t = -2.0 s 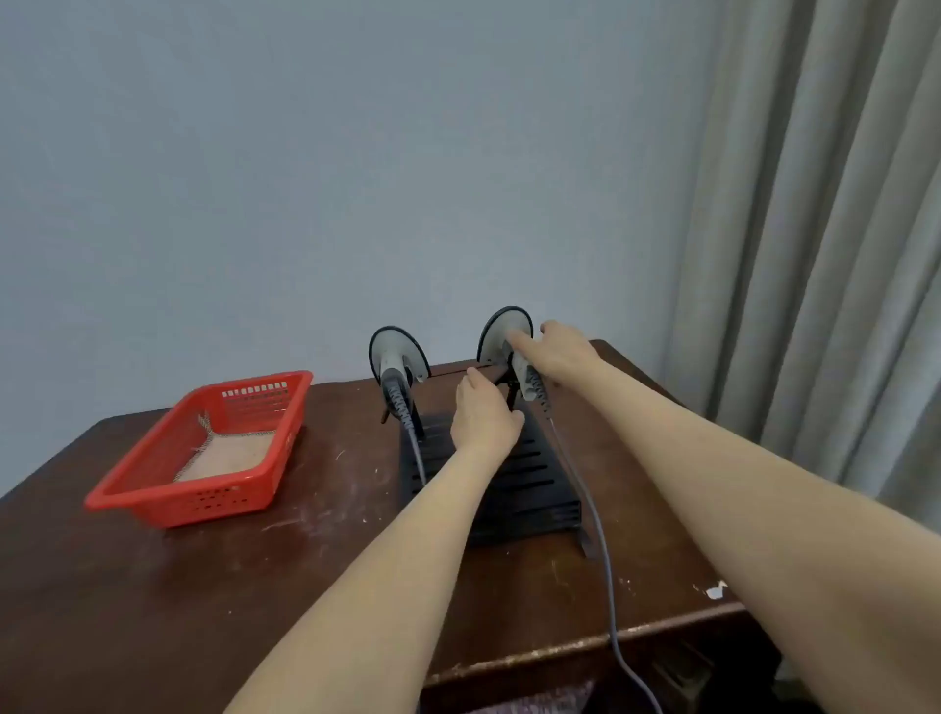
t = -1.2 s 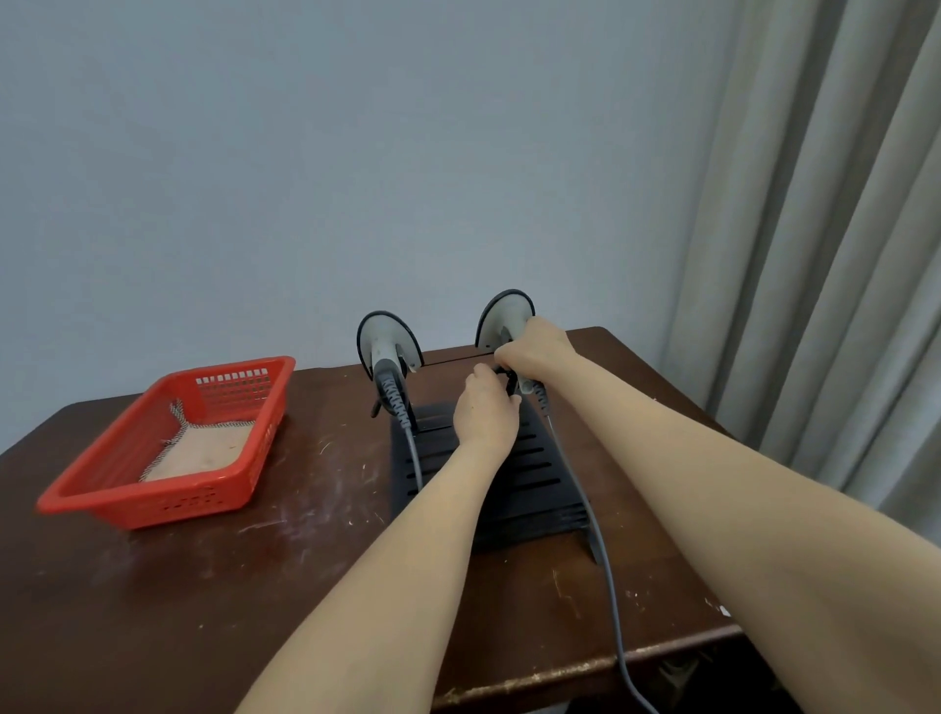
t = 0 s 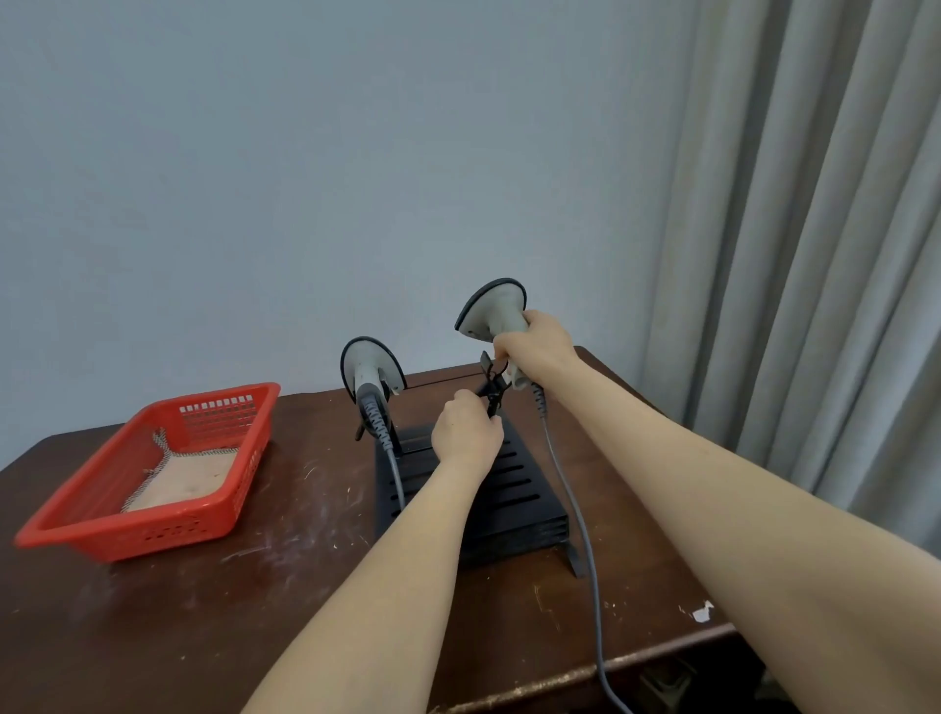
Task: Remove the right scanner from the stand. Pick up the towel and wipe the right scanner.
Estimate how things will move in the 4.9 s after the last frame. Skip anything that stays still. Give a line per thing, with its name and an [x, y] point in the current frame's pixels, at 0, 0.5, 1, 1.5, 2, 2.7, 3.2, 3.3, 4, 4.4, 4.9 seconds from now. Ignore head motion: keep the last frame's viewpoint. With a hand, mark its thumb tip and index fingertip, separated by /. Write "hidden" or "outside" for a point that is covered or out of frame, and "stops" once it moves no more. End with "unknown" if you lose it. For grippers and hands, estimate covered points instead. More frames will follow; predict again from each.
gray corded barcode scanner: [504, 321] [527, 312] [526, 310] [511, 304] [537, 317] [541, 337] [545, 356] [545, 356] [542, 356] [538, 353] [527, 352]
left hand: [492, 416]/[470, 411] [491, 417]/[460, 390] [468, 363]/[459, 351] [493, 273]/[502, 312] [506, 299]/[519, 330] [477, 304]/[496, 348] [430, 335]/[447, 348] [429, 335]/[443, 349] [416, 330]/[438, 343] [405, 309]/[437, 331] [383, 304]/[427, 334]
right hand: [503, 351]/[505, 339] [525, 354]/[519, 333] [522, 351]/[517, 321] [511, 350]/[504, 308] [515, 334]/[516, 348] [518, 342]/[508, 361] [517, 366]/[522, 382] [517, 366]/[522, 382] [511, 359]/[518, 383] [511, 347]/[496, 383] [496, 353]/[498, 384]

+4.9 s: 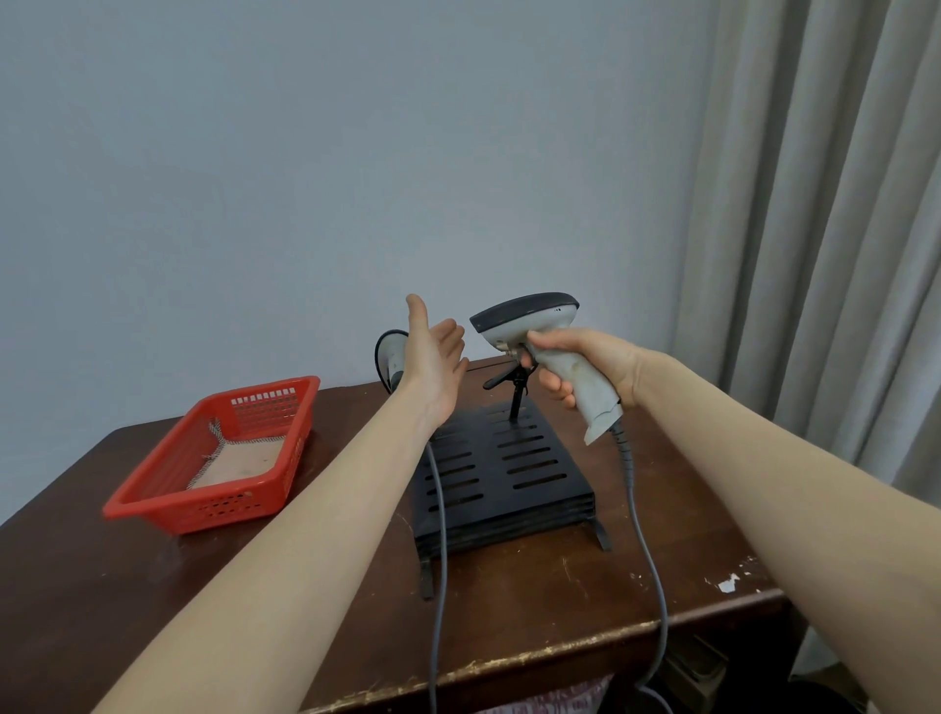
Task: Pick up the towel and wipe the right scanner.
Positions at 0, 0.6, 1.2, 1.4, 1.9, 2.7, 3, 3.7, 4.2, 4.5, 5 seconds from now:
gray corded barcode scanner: [551, 336] [547, 341] [535, 339] [533, 343] [530, 346] [454, 317] [379, 330] [336, 376] [338, 353] [377, 314] [547, 300]
beige towel with checkered trim: [238, 461] [238, 461] [238, 461] [238, 461] [238, 461] [238, 461] [233, 458] [220, 450] [260, 411] [285, 342] [485, 310]
left hand: [416, 295]/[456, 324] [401, 294]/[462, 327] [384, 292]/[465, 323] [382, 293]/[465, 324] [382, 291]/[462, 323] [333, 281]/[385, 306] [305, 362]/[317, 359] [277, 452]/[273, 461] [237, 410]/[225, 399] [232, 284]/[243, 270] [491, 253]/[492, 246]
right hand: [522, 337]/[524, 367] [515, 346]/[509, 375] [500, 344]/[504, 374] [496, 350]/[506, 376] [494, 351]/[494, 379] [421, 304]/[423, 331] [346, 322]/[355, 342] [308, 375]/[311, 384] [308, 353]/[314, 360] [344, 309]/[349, 320] [516, 270]/[508, 302]

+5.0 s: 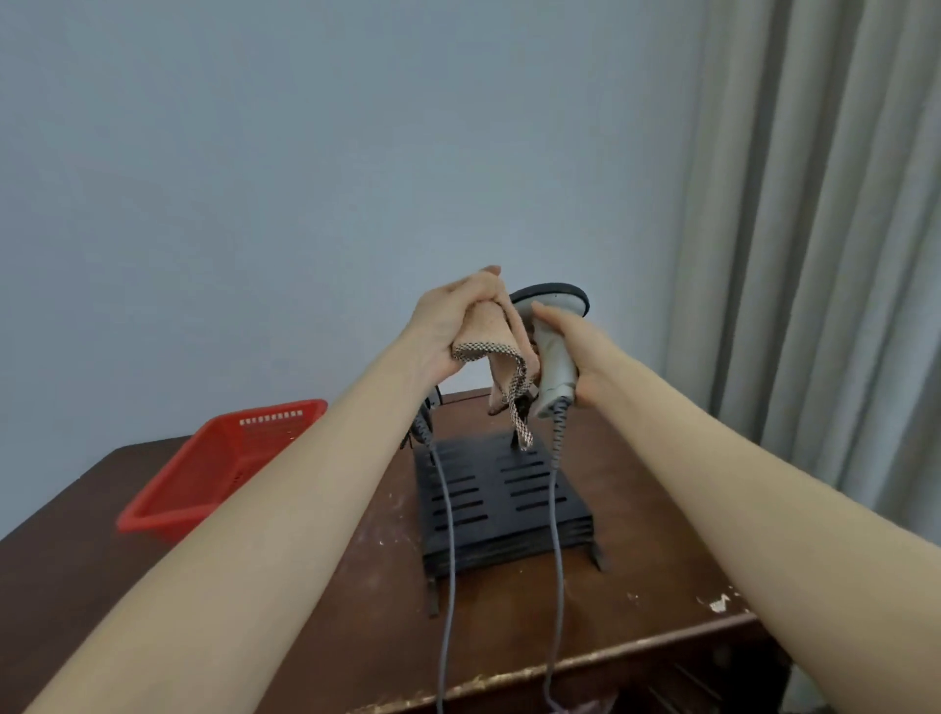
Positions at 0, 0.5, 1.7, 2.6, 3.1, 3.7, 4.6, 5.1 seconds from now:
gray corded barcode scanner: [550, 334] [558, 356] [556, 351] [554, 343] [555, 347] [554, 399] [539, 311] [541, 313]
beige towel with checkered trim: [497, 342] [533, 374] [535, 376] [544, 341] [497, 363] [550, 363] [559, 379] [554, 388]
left hand: [502, 291]/[503, 285] [529, 325]/[519, 339] [542, 343]/[543, 324] [543, 308]/[544, 302] [478, 287]/[480, 318] [532, 335]/[533, 309] [559, 334]/[527, 326] [560, 343]/[529, 333]
right hand: [523, 307]/[513, 335] [567, 329]/[536, 354] [568, 320]/[522, 342] [554, 316]/[524, 334] [570, 323]/[536, 353] [548, 324]/[527, 329] [545, 339]/[531, 332] [569, 319]/[528, 331]

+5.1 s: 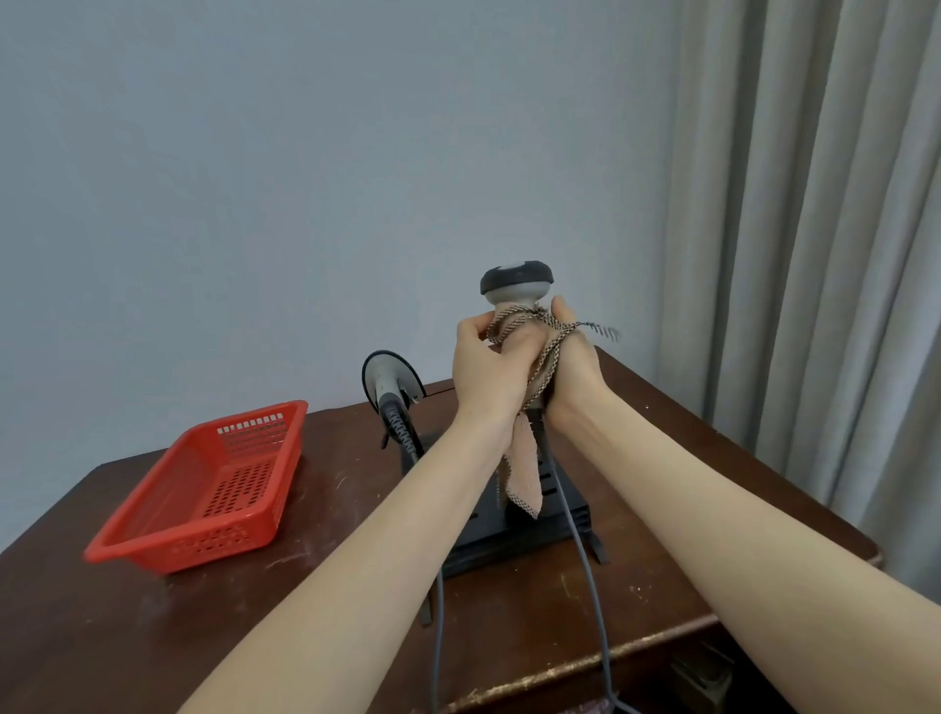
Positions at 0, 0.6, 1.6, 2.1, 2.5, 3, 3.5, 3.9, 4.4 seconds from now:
gray corded barcode scanner: [518, 293] [521, 278] [530, 303] [502, 305] [517, 329] [529, 310] [530, 320] [531, 324] [523, 308]
beige towel with checkered trim: [526, 383] [529, 374] [528, 371] [536, 418] [544, 454] [521, 426] [534, 462] [538, 467] [522, 456]
left hand: [540, 325]/[507, 316] [520, 293]/[508, 322] [549, 328]/[536, 337] [497, 327]/[497, 357] [477, 325]/[510, 359] [492, 295]/[510, 309] [546, 358]/[523, 333] [528, 358]/[523, 342] [526, 323]/[500, 329]
right hand: [549, 297]/[504, 314] [553, 298]/[517, 320] [525, 329]/[513, 332] [545, 321]/[537, 337] [522, 294]/[496, 320] [523, 283]/[492, 303] [534, 286]/[508, 310] [535, 289]/[508, 312] [527, 295]/[493, 337]

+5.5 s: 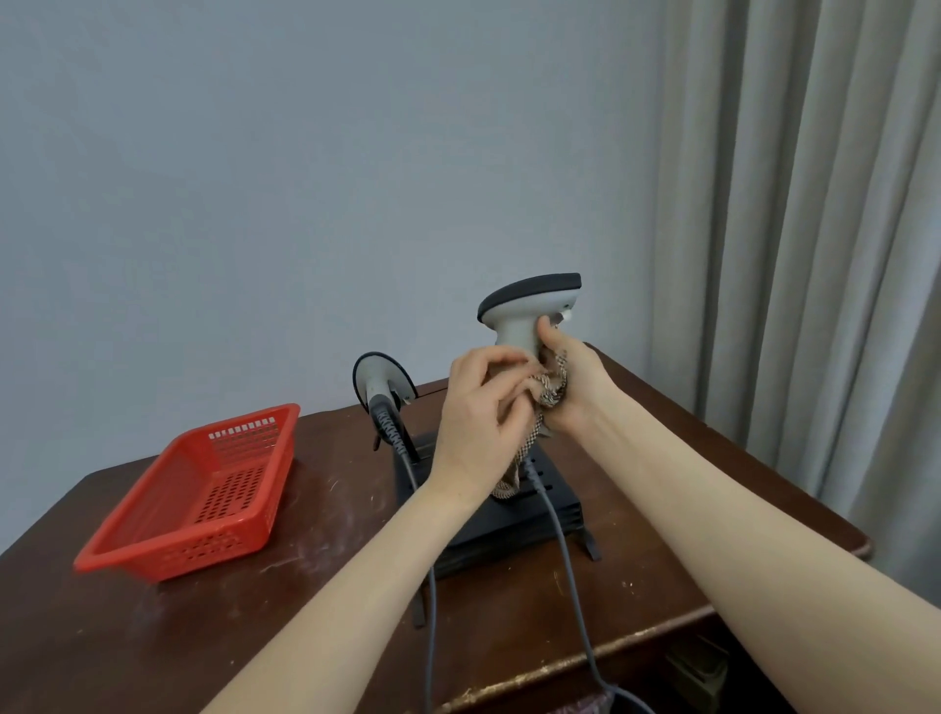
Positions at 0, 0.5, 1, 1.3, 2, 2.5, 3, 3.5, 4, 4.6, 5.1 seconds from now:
gray corded barcode scanner: [519, 334] [517, 341] [516, 335] [511, 334] [507, 324] [509, 331] [516, 322] [520, 326] [518, 303] [507, 311] [486, 295]
beige towel with checkered trim: [534, 409] [535, 409] [509, 424] [509, 435] [501, 422] [507, 435] [520, 444] [499, 458] [498, 394] [521, 358] [509, 352]
left hand: [519, 384]/[538, 362] [527, 405]/[546, 386] [518, 380]/[538, 355] [506, 372]/[523, 347] [496, 360]/[506, 332] [519, 387]/[496, 336] [516, 352]/[528, 361] [498, 337]/[484, 342] [506, 325]/[498, 309] [528, 360]/[531, 344] [508, 339]/[507, 311]
right hand: [535, 319]/[504, 344] [529, 330]/[506, 352] [521, 328]/[494, 343] [520, 324]/[491, 341] [510, 335]/[478, 350] [521, 321]/[493, 342] [512, 323]/[490, 349] [521, 315]/[472, 346] [512, 320]/[474, 339] [521, 337]/[508, 343] [496, 332]/[480, 335]

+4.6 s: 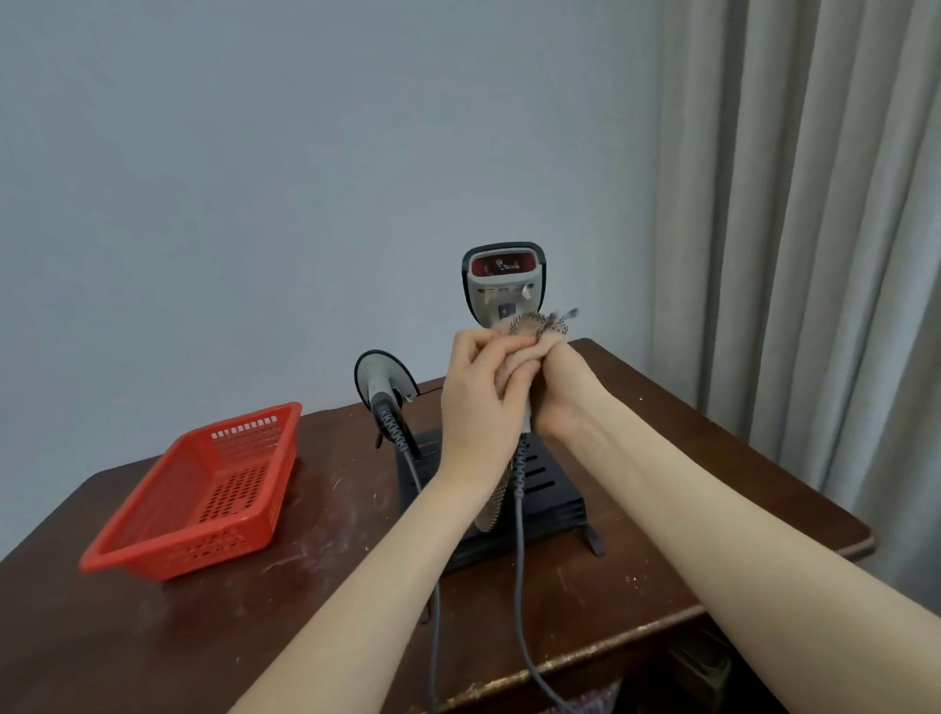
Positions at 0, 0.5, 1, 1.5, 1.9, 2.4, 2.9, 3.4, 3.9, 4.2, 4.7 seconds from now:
gray corded barcode scanner: [507, 306] [487, 290] [506, 358] [501, 347] [495, 355] [507, 325] [509, 311] [509, 323] [514, 362] [548, 347] [523, 349]
beige towel with checkered trim: [522, 353] [510, 348] [483, 448] [478, 474] [506, 520] [510, 483] [510, 466] [523, 482] [484, 482] [493, 476] [510, 472]
left hand: [529, 356]/[532, 339] [509, 334]/[508, 307] [503, 325]/[508, 309] [482, 357]/[499, 354] [525, 399]/[541, 395] [529, 365]/[550, 359] [518, 355]/[533, 334] [533, 370]/[546, 357] [486, 346]/[504, 324] [477, 381]/[487, 372] [510, 356]/[472, 330]
right hand: [522, 332]/[509, 339] [497, 328]/[480, 331] [509, 329]/[486, 331] [506, 345]/[485, 358] [529, 340]/[497, 363] [522, 348]/[515, 348] [516, 338]/[495, 336] [535, 337]/[509, 347] [517, 314]/[488, 343] [531, 321]/[512, 333] [507, 318]/[486, 349]

